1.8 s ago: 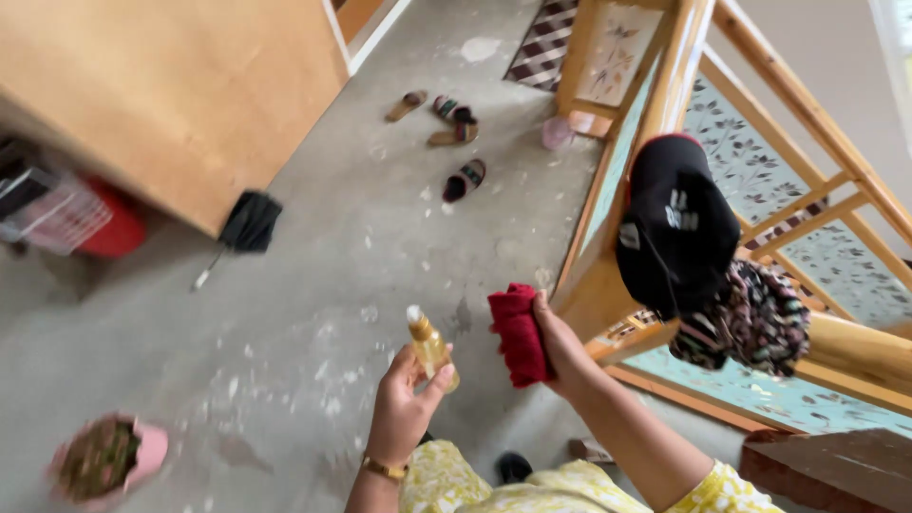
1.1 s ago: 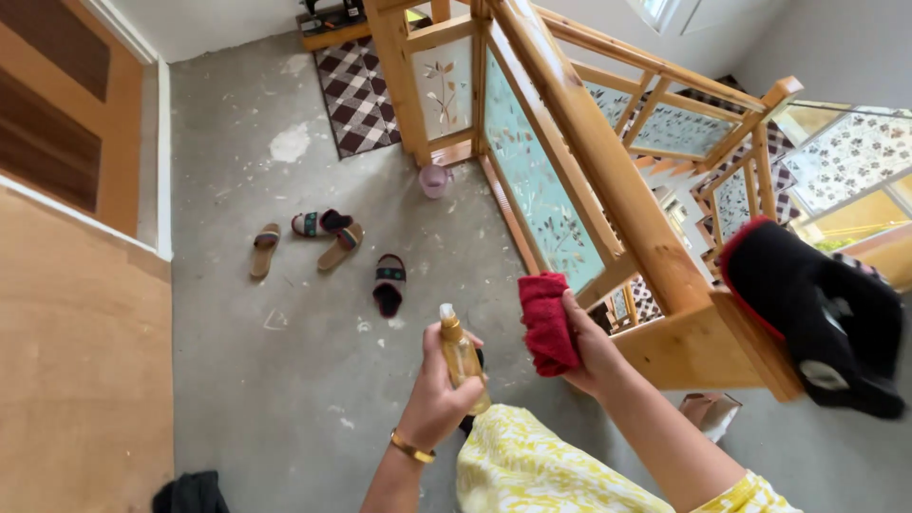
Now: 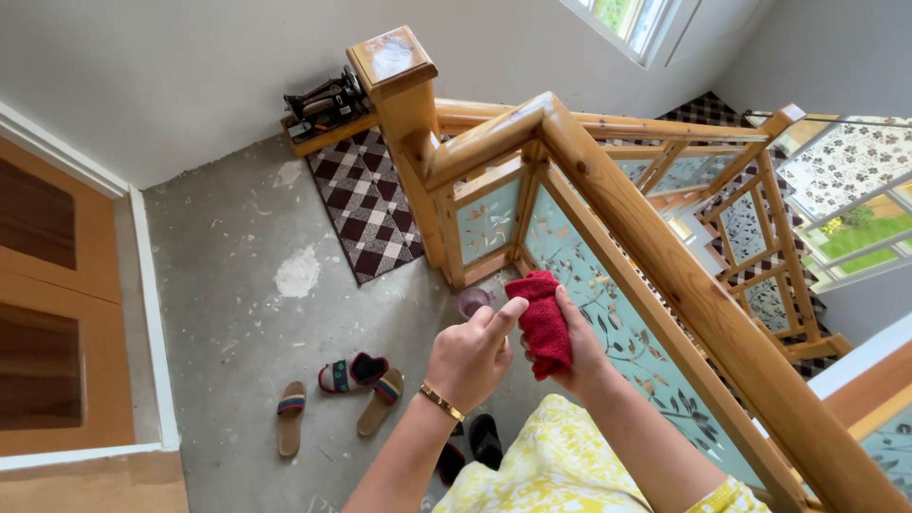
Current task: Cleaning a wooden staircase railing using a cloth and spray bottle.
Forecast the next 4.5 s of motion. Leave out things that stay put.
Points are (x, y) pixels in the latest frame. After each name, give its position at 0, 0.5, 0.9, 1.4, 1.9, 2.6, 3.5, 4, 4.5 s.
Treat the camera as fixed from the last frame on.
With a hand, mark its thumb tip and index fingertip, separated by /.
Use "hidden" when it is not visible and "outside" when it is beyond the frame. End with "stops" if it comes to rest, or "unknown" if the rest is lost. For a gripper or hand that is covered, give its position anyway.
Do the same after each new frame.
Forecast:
small yellow spray bottle: hidden hidden hidden (368, 24) (377, 29) outside hidden hidden hidden
red cloth: (542, 325) (514, 223) (492, 183) (467, 135) (458, 126) (548, 193) outside (804, 390) outside
left hand: (505, 339)/(521, 299) (476, 221)/(483, 179) (453, 167)/(454, 125) (395, 35)/(378, 17) (397, 38)/(390, 23) (465, 82)/(467, 59) (662, 306)/(684, 285) stops
right hand: (565, 288)/(533, 303) (527, 189)/(502, 211) (502, 150)/(482, 173) (484, 107)/(466, 118) (481, 99)/(460, 112) (573, 191)/(545, 182) outside (778, 389)/(813, 398) outside

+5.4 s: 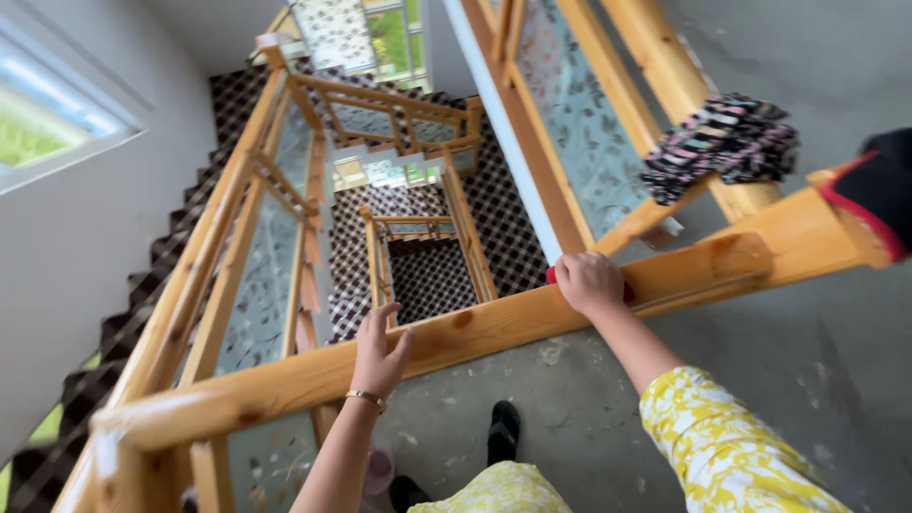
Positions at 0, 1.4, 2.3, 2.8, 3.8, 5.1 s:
red cloth: (581, 282) (477, 448) (717, 254) (713, 258) (652, 269) (412, 333)
left hand: (410, 330)/(396, 305) (434, 418)/(423, 406) (636, 220)/(672, 206) (729, 249)/(691, 221) (664, 270)/(626, 242) (392, 335)/(379, 332)
right hand: (561, 262)/(567, 271) (549, 424)/(508, 409) (722, 324)/(736, 301) (731, 254)/(726, 259) (653, 275)/(652, 292) (427, 338)/(449, 325)

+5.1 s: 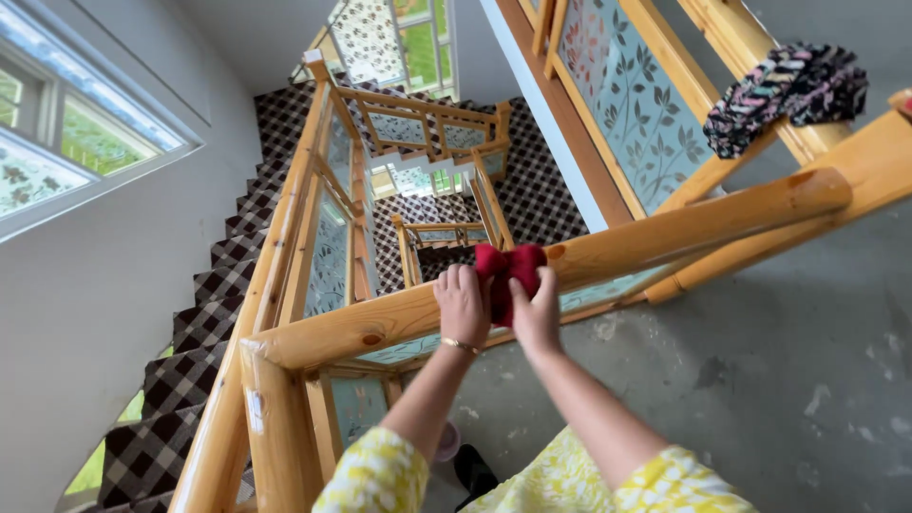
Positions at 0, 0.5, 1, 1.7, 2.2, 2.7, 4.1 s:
red cloth: (506, 275) (522, 296) (514, 285) (357, 325) (307, 325) (305, 338) (303, 466)
left hand: (489, 276)/(476, 275) (531, 313)/(513, 327) (528, 281)/(529, 305) (366, 323)/(381, 344) (324, 327)/(341, 355) (370, 332)/(343, 342) (328, 441)/(322, 447)
right hand: (519, 280)/(537, 269) (549, 293)/(530, 268) (533, 282)/(520, 246) (370, 322)/(371, 285) (303, 333)/(305, 293) (319, 351)/(267, 306) (321, 480)/(259, 456)

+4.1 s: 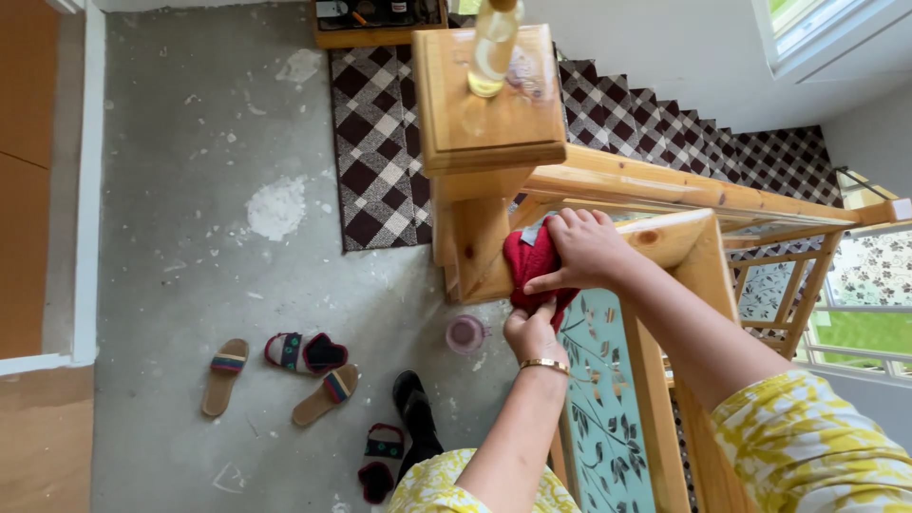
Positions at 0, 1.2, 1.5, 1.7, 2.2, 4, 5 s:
red cloth: (534, 268) (470, 271) (456, 241) (455, 227) (476, 252) (664, 248) (698, 419)
left hand: (552, 293)/(541, 282) (461, 313)/(453, 306) (447, 268)/(445, 265) (458, 238)/(459, 244) (477, 296)/(446, 283) outside (587, 403)/(568, 402)
right hand: (531, 297)/(555, 225) (445, 262)/(518, 219) (441, 232)/(499, 218) (440, 224)/(502, 211) (461, 271)/(519, 215) (633, 278)/(717, 204) (648, 431)/(747, 421)

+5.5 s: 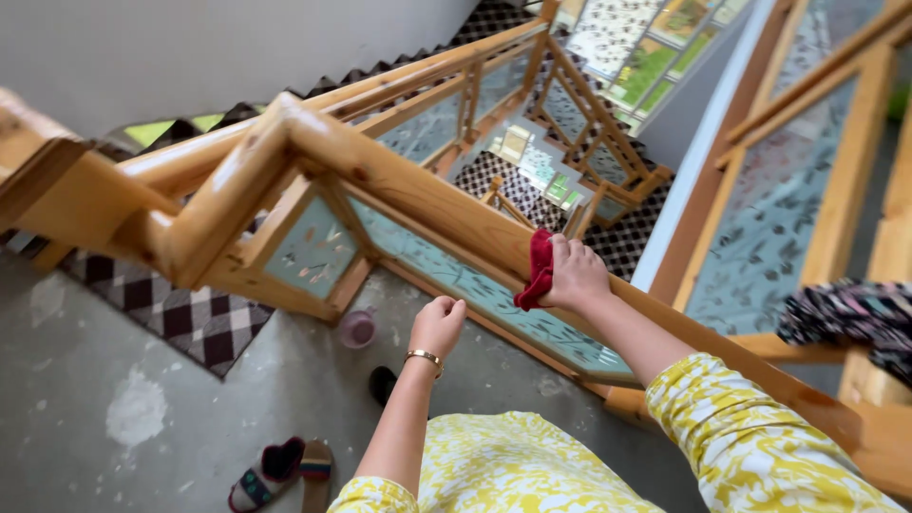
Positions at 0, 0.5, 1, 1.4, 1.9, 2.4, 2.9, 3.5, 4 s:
red cloth: (539, 269) (665, 344) (761, 393) (771, 415) (744, 429) outside outside outside outside
black multicolour patterned cloth: (849, 321) (849, 321) (849, 321) (849, 321) (849, 321) (859, 323) (850, 327) (870, 296) (824, 335)
left hand: (461, 302)/(457, 311) (564, 331)/(554, 337) (590, 339)/(577, 346) (568, 323)/(561, 332) (683, 325)/(675, 333) (824, 321)/(828, 292) (853, 333)/(863, 276) (880, 269)/(885, 248) (815, 308)/(852, 278)
right hand: (529, 302)/(562, 236) (654, 376)/(695, 314) (751, 422)/(798, 372) (747, 438)/(767, 403) (789, 464)/(785, 422) outside outside outside (899, 407)/outside

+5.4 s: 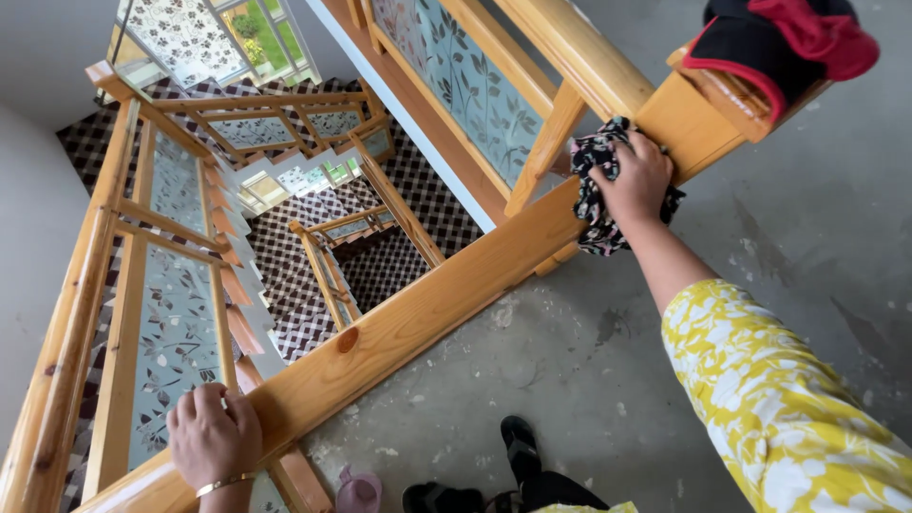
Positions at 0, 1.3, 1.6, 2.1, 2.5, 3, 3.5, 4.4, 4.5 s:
black multicolour patterned cloth: (616, 188) (494, 283) (550, 240) (608, 211) (604, 191) (590, 189) (573, 197) (338, 355) (318, 372)
left hand: (228, 392)/(222, 392) (500, 259)/(471, 225) (560, 202)/(534, 182) (554, 224)/(557, 169) (566, 178)/(563, 133) (628, 144)/(593, 143) (603, 175)/(576, 155) (365, 324)/(344, 290) (344, 340)/(321, 309)
right hand: (593, 171)/(614, 148) (506, 270)/(521, 266) (565, 225)/(571, 239) (643, 214)/(628, 212) (650, 204)/(641, 213) (608, 169)/(632, 193) (590, 187)/(607, 215) (353, 340)/(392, 349) (334, 354)/(373, 362)

